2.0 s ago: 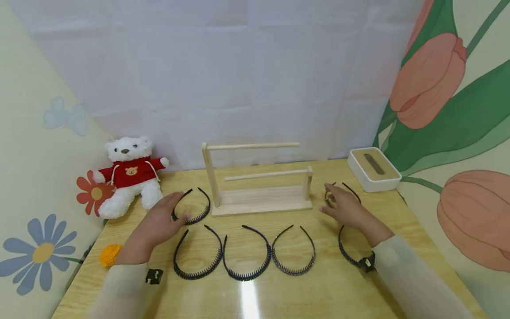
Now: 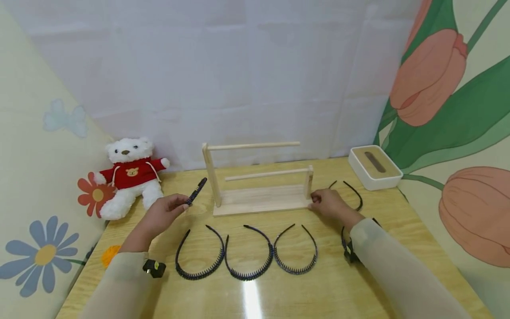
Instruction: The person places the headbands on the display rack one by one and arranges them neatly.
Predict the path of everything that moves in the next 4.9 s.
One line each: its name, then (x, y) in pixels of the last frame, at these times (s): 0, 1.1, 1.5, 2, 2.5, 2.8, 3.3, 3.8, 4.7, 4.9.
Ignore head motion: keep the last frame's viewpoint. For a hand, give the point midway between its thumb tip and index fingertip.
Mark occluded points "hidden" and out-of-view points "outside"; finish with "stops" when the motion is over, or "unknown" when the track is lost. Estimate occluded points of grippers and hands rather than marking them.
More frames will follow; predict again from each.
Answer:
black toothed headband: (195, 192) (172, 169) (176, 139) (203, 127) (215, 129) (222, 145) (224, 156) (225, 158) stops
left hand: (176, 203) (159, 165) (161, 135) (186, 121) (197, 125) (204, 139) (205, 151) (207, 152) (211, 157) (211, 157)

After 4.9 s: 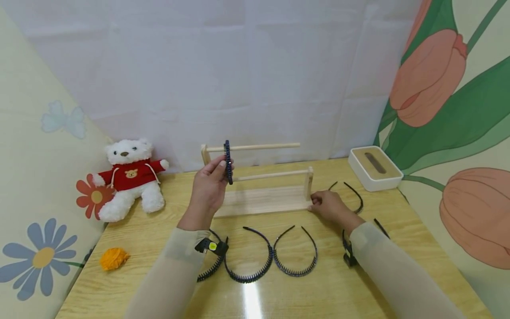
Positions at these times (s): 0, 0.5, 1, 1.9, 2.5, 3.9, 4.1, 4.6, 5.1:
black toothed headband: (206, 276) (206, 276) (206, 276) (199, 247) (182, 209) (204, 145) (212, 155) (215, 162) (217, 162)
left hand: (211, 158) (201, 161) (191, 234) (177, 252) (168, 200) (187, 143) (194, 155) (198, 163) (199, 165)

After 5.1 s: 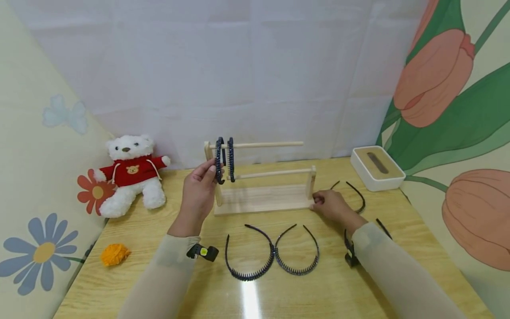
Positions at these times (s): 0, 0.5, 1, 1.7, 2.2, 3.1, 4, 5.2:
rhinestone-decorated dark headband: (363, 200) (363, 200) (363, 200) (363, 200) (363, 200) (363, 200) (344, 210) (339, 181)
left hand: (201, 162) (200, 162) (199, 161) (192, 185) (203, 204) stops
right hand: (294, 199) (295, 199) (294, 200) (294, 199) (294, 199) (294, 199) (333, 203) (325, 185)

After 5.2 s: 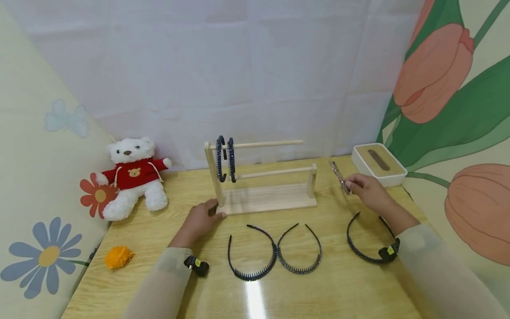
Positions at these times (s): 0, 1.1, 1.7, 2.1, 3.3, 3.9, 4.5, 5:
rhinestone-decorated dark headband: (340, 179) (327, 143) (316, 152) (292, 155) (249, 158) stops
right hand: (327, 183) (312, 136) (301, 146) (277, 147) (233, 151) (232, 152) stops

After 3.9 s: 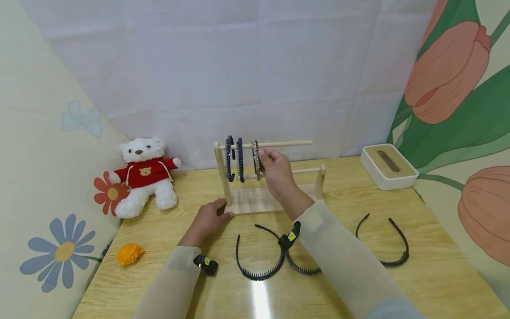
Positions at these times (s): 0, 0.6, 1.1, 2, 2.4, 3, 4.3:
black toothed headband: (393, 263) (393, 263) (393, 263) (393, 263) (393, 263) (393, 263) (364, 234)
right hand: (241, 152) (241, 153) (238, 153) (238, 154) (240, 155) (280, 188) (342, 235)

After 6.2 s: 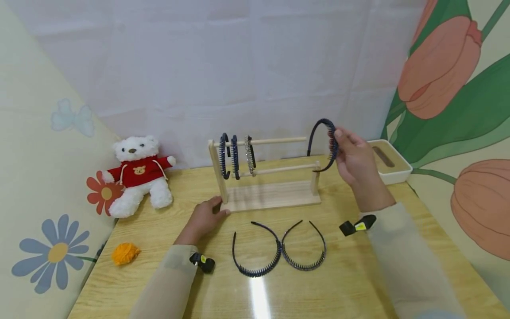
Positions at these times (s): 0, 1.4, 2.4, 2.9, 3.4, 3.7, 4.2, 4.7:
black toothed headband: (332, 144) (268, 156) (267, 156) stops
right hand: (317, 131) (251, 147) (250, 147) (251, 148) (251, 148) (252, 149) (263, 155) (278, 207)

